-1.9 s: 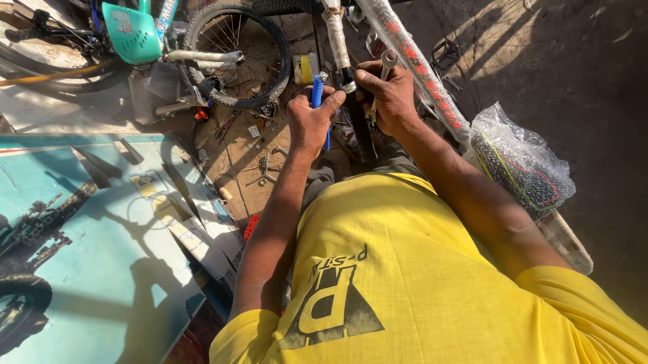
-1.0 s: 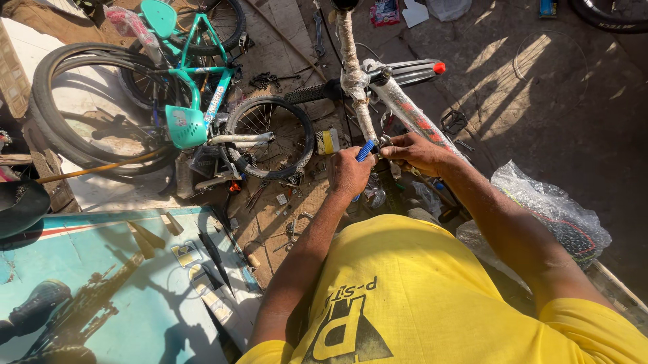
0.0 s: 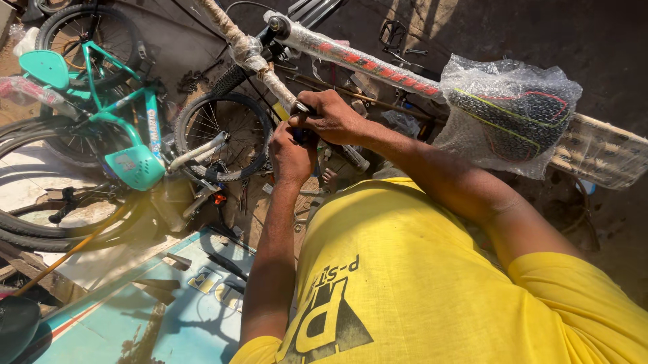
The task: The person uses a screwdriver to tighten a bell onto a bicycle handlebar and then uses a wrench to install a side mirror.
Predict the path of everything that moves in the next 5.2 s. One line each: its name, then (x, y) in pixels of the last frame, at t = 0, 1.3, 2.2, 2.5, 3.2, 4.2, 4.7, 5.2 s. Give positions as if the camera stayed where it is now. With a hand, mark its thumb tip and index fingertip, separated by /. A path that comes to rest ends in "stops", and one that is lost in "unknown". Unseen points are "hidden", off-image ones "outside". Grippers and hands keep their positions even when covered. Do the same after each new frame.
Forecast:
blue side mirror: (299, 134) (571, 131) (562, 165) stops
steel open-ended wrench: hidden hidden (324, 120) (328, 121) (326, 135) (335, 153) (419, 171) (540, 145)
wrapped bicycle handlebar: (248, 54) (222, 69) (238, 66) (247, 73) (237, 77) (268, 78) (271, 85) (207, 99)
left hand: (309, 134)/(301, 132) (287, 143)/(287, 123) (295, 145)/(301, 123) (309, 151)/(295, 126) (309, 167)/(307, 126) (318, 151)/(319, 137) (336, 165)/(331, 114) (267, 145)/(249, 123)
right hand: (290, 118)/(298, 114) (595, 151)/(580, 155) (312, 126)/(306, 126) (316, 131)/(312, 132) (320, 146)/(326, 154) (327, 160)/(327, 170) (407, 152)/(406, 143) (525, 135)/(538, 137)

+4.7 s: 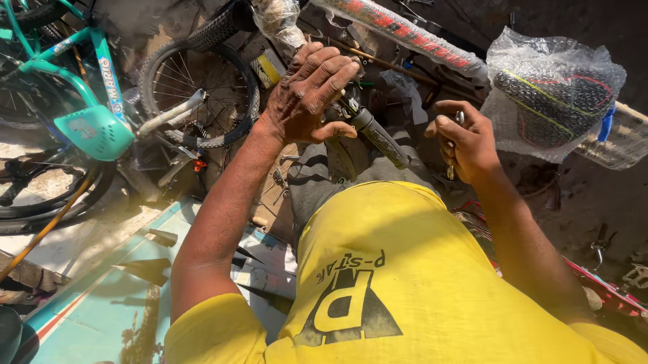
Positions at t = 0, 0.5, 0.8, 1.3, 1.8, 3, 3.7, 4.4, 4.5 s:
blue side mirror: (606, 123) (606, 123) (556, 76) (537, 82) (299, 203) (305, 192) (305, 199) (282, 257) (277, 269)
steel open-ended wrench: (455, 145) (581, 110) (544, 117) (463, 133) (346, 157) hidden hidden hidden hidden
wrapped bicycle handlebar: (278, 20) (180, 36) stops
left hand: (357, 140)/(355, 69) (276, 117)/(245, 83) (327, 114)/(314, 96) (381, 155)/(368, 124) (311, 167)/(305, 148) (315, 167)/(318, 160) (316, 170)/(320, 168) (290, 200)/(307, 184) (281, 206)/(302, 176)
right hand: (442, 120)/(439, 108) (566, 97)/(580, 99) (559, 96)/(568, 99) (542, 117)/(540, 109) (319, 128)/(318, 136) (344, 126)/(335, 137) (360, 134)/(351, 149) (301, 184)/(306, 171) (294, 201)/(300, 181)

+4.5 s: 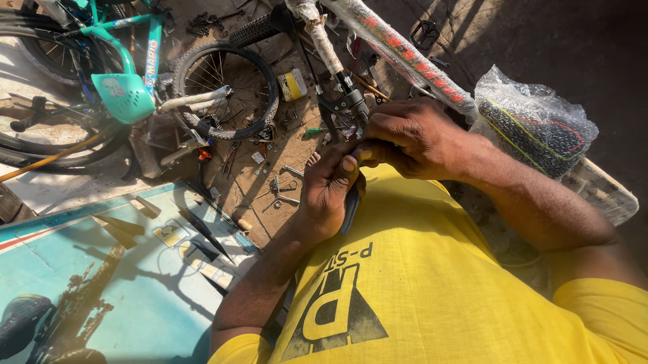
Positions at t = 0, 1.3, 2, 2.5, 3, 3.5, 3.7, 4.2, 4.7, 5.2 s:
blue side mirror: (350, 202) (376, 219) (375, 224) (368, 225) (313, 151) (307, 107) (302, 108) (298, 107) (302, 112) (310, 107)
steel open-ended wrench: hidden hidden hidden hidden (412, 149) (417, 123) (400, 111) hidden hidden hidden
small metal mirror clamp: (346, 82) (346, 82) (346, 82) (346, 82) (346, 82) (346, 82) (346, 82) (346, 70) stops
left hand: (349, 162)/(367, 145) (381, 189)/(379, 202) (383, 194)/(383, 202) (378, 185)/(383, 187) (338, 146)/(332, 132) (317, 102)/(320, 94) (311, 102)/(313, 94) (306, 100)/(305, 89) (311, 102)/(308, 89) (323, 101)/(317, 92)
right hand: (362, 160)/(370, 143) (433, 184)/(411, 180) (452, 183)/(400, 176) (375, 193)/(387, 184) (384, 113)/(385, 112) (415, 77)/(403, 69) (396, 71)/(387, 65) (359, 79)/(358, 77) stops

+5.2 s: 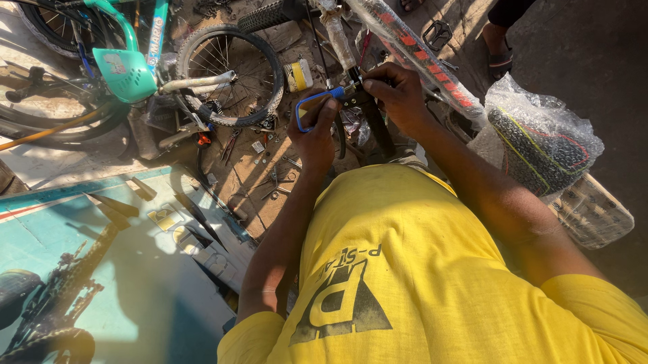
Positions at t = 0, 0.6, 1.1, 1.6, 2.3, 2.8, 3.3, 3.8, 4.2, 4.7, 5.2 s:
blue side mirror: (315, 109) (311, 106) (325, 106) (321, 102) (327, 100) (325, 98) (326, 94) (324, 95) (340, 98) (349, 82) (358, 85)
steel open-ended wrench: hidden hidden hidden (400, 106) hidden hidden hidden hidden hidden hidden (471, 111)
small metal mirror clamp: (357, 85) (359, 86) (362, 85) (366, 84) (366, 82) (363, 80) (366, 79) (367, 75) (378, 73) (392, 71) (406, 69)
left hand: (329, 106)/(323, 95) (327, 100)/(325, 96) (341, 101)/(335, 95) (340, 95)/(336, 90) (346, 90)/(341, 91) (344, 89)/(341, 89) (346, 89)/(345, 88) (344, 89)/(341, 86) (369, 96)/(350, 71) (379, 83)/(368, 71) (387, 79)/(377, 74)
right hand: (367, 84)/(365, 83) (371, 85)/(368, 77) (376, 88)/(371, 79) (395, 84)/(388, 70) (395, 80)/(389, 70) (374, 76)/(373, 76) (378, 72)/(380, 74) (385, 66)/(383, 72) (373, 88)/(372, 61) (388, 79)/(388, 55) (461, 118)/(444, 105)

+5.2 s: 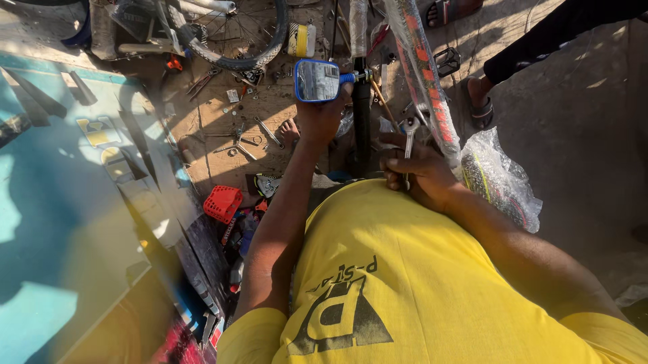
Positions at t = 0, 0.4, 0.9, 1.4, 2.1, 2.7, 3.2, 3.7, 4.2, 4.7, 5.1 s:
blue side mirror: (318, 81) (328, 79) (325, 83) (319, 89) (315, 91) (318, 110) (319, 120) (321, 114) (321, 99) (320, 96) (317, 89)
steel open-ended wrench: (409, 147) (418, 125) (406, 112) (418, 61) (424, 63) (411, 98) (423, 69) (381, 61) (375, 80) (377, 49) (377, 39)
left hand: (347, 85)/(340, 77) (351, 88)/(346, 73) (352, 85)/(343, 72) (344, 86)/(339, 80) (343, 87)/(342, 86) (341, 104)/(332, 99) (342, 115)/(334, 108) (346, 110)/(340, 100) (349, 98)/(343, 90) (343, 92)/(337, 85) (343, 94)/(333, 80)
right hand: (397, 151)/(388, 132) (415, 122)/(397, 117) (419, 121)/(406, 106) (416, 64)/(417, 55) (427, 47)/(418, 47) (414, 111)/(411, 99) (425, 72)/(431, 43) (383, 55)/(372, 14) (368, 96)/(353, 77) (380, 30)/outside (380, 15)/outside

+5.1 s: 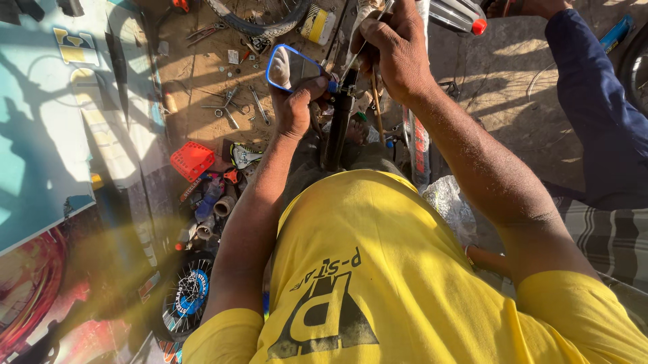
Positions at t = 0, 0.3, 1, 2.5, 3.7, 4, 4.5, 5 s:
steel open-ended wrench: (362, 42) (351, 43) (329, 123) (362, 40) (346, 104) (359, 49) (356, 39) (372, 38)
left hand: (318, 84)/(313, 67) (313, 85)/(312, 73) (317, 78)/(313, 66) (329, 72)/(325, 71) (322, 73)/(320, 75) (322, 73)/(323, 74) (322, 73)/(321, 78) (324, 75)/(323, 80)
right hand: (371, 21)/outside (362, 22)/outside (324, 123)/(312, 105) (365, 33)/(361, 3) (341, 100)/(340, 87) (366, 29)/(358, 7) (357, 22)/(352, 2) (354, 70)/(359, 46)

